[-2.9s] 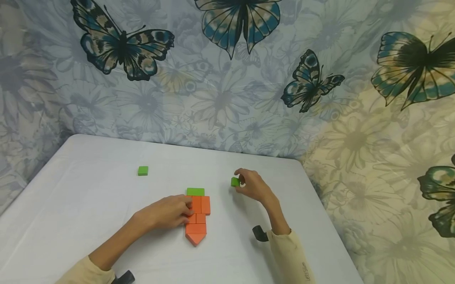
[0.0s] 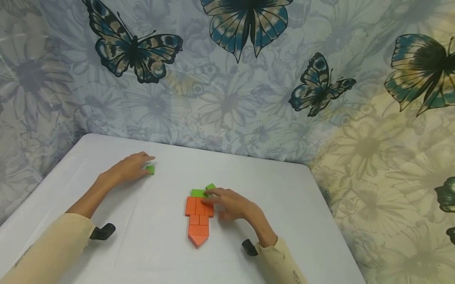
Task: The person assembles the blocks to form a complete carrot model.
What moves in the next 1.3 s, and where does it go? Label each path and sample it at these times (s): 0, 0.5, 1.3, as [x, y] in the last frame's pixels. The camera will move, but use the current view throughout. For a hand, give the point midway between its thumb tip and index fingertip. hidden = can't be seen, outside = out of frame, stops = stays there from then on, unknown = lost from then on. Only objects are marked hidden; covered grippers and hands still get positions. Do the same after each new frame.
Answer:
small green square block: [150, 170] [165, 173] [188, 186]
left hand: [158, 167] [171, 176] [194, 186]

